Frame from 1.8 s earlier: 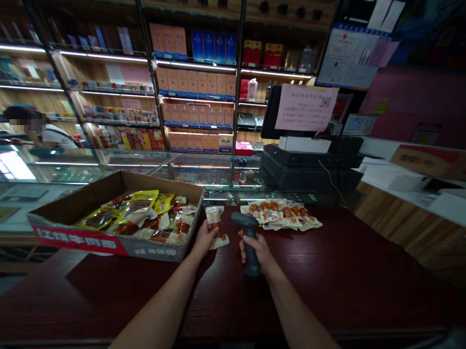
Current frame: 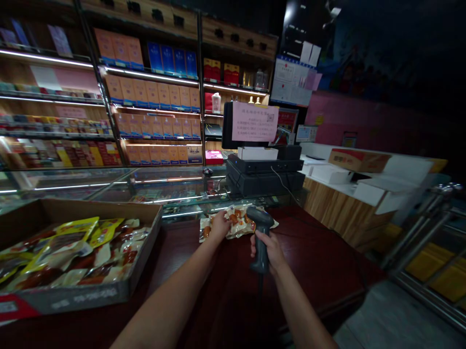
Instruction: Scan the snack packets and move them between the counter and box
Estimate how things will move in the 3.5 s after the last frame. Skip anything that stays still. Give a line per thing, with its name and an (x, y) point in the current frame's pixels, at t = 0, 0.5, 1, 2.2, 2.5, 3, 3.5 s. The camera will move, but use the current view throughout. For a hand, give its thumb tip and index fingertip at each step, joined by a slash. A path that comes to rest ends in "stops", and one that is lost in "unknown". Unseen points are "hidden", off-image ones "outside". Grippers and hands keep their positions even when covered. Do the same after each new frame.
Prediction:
dark gray barcode scanner: (261, 237) (206, 247) (200, 257) (203, 254) (196, 265) (201, 258) (201, 257)
left hand: (231, 221)/(229, 214) (167, 220)/(168, 216) unknown
right hand: (254, 230)/(254, 233) (198, 242)/(200, 242) (194, 253)/(191, 252) (199, 250)/(193, 249) (189, 261)/(187, 260) (193, 253)/(193, 252) (194, 252)/(193, 250)

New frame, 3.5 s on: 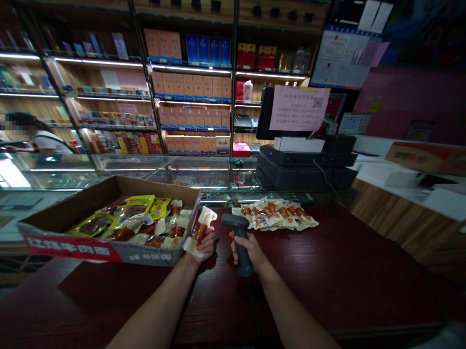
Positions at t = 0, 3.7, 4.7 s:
dark gray barcode scanner: (240, 242) (231, 257) (252, 237)
yellow snack packet: hidden (198, 231) (219, 220)
left hand: (208, 229)/(204, 234) (206, 221)/(207, 221) (220, 223)/(219, 219)
right hand: (234, 236)/(232, 235) (226, 256)/(220, 255) (245, 229)/(244, 231)

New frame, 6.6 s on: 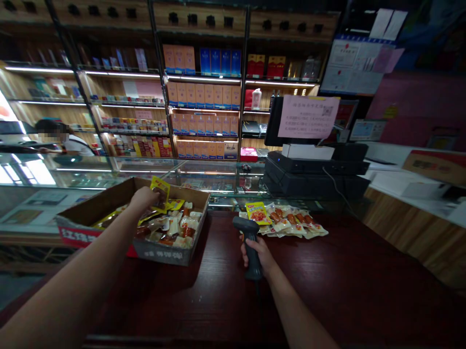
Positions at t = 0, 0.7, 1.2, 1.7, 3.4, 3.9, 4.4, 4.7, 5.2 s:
yellow snack packet: (160, 192) (219, 220) (219, 222) (221, 221) (266, 212) stops
yellow snack packet: hidden (151, 210) (151, 210) (151, 210) hidden (156, 207) (174, 191) (219, 214) (220, 220)
left hand: (162, 192)/(156, 193) (213, 222)/(215, 221) (212, 221)/(216, 218) (220, 228)/(219, 222) (168, 200)/(163, 200) (158, 209)/(150, 206) (175, 192)/(169, 193) (219, 214)/(217, 213) (220, 225)/(217, 222)
right hand: (246, 239)/(241, 238) (240, 243)/(240, 243) (238, 246)/(238, 247) (243, 238)/(242, 240) (241, 236)/(238, 234) (245, 239)/(240, 238) (245, 240)/(239, 239) (250, 237)/(244, 235) (240, 245)/(239, 244)

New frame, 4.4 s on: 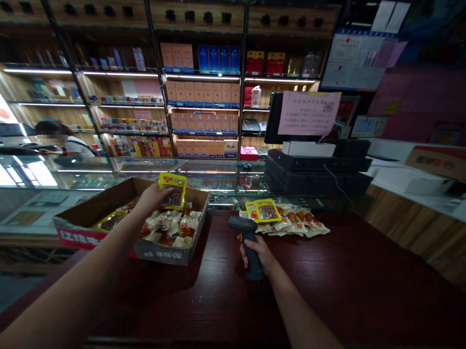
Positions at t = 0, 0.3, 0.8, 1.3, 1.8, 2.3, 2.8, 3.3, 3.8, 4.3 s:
dark gray barcode scanner: (250, 245) (254, 242) (249, 250) (248, 252) (248, 251) (302, 238) (337, 241) (282, 241) (255, 242) (254, 241)
yellow snack packet: (173, 191) (218, 214) (220, 219) (220, 220) (221, 222) (261, 210) (272, 205) (266, 210) stops
yellow snack packet: hidden (167, 204) (167, 204) (167, 204) (167, 204) (167, 204) (167, 204) (167, 204) (174, 199) (181, 195)
left hand: (173, 191)/(167, 193) (218, 214)/(216, 212) (220, 224)/(217, 221) (219, 223)/(218, 221) (219, 224)/(218, 221) (257, 215)/(256, 210) (282, 215)/(283, 210) (235, 204)/(236, 201) unknown
right hand: (245, 240)/(239, 238) (250, 236)/(244, 234) (240, 244)/(240, 244) (238, 247)/(239, 248) (238, 244)/(239, 245) (293, 226)/(292, 231) (326, 228)/(323, 232) (274, 232)/(274, 236) (250, 234)/(244, 235) (250, 235)/(244, 234)

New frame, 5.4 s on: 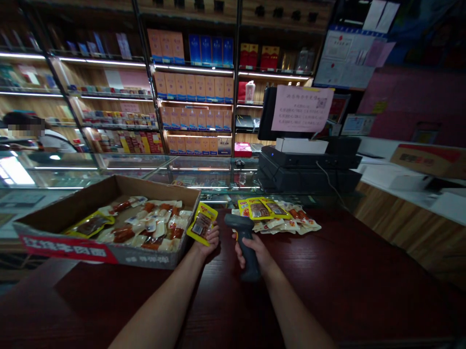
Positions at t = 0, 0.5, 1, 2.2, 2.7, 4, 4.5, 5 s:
dark gray barcode scanner: (246, 244) (237, 254) (238, 254) (311, 237) (303, 237) (243, 249) (248, 248) (243, 254)
yellow snack packet: (202, 224) (203, 224) (204, 224) (266, 204) (269, 207) (264, 211) stops
right hand: (243, 238)/(236, 238) (232, 251)/(227, 248) (232, 251)/(228, 249) (304, 227)/(301, 230) (295, 226)/(291, 227) (240, 243)/(233, 241) (243, 242)/(237, 240) (233, 248)/(234, 248)

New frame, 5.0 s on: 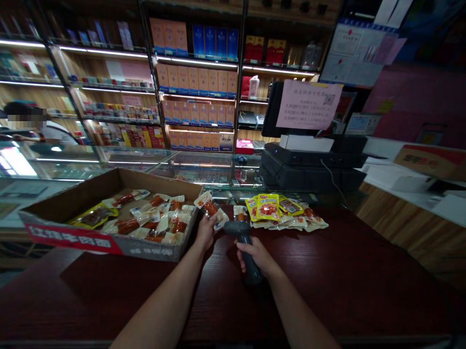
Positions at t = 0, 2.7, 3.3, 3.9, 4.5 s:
dark gray barcode scanner: (246, 249) (246, 238) (251, 236) (249, 238) (256, 234)
white sausage snack packet: hidden (158, 186) (213, 220) stops
left hand: (218, 215)/(216, 211) (162, 194)/(153, 194) (218, 218)/(214, 211) stops
right hand: (236, 243)/(236, 244) (241, 233)/(237, 231) (246, 230)/(244, 231) (243, 232)/(241, 231) (251, 225)/(248, 227)

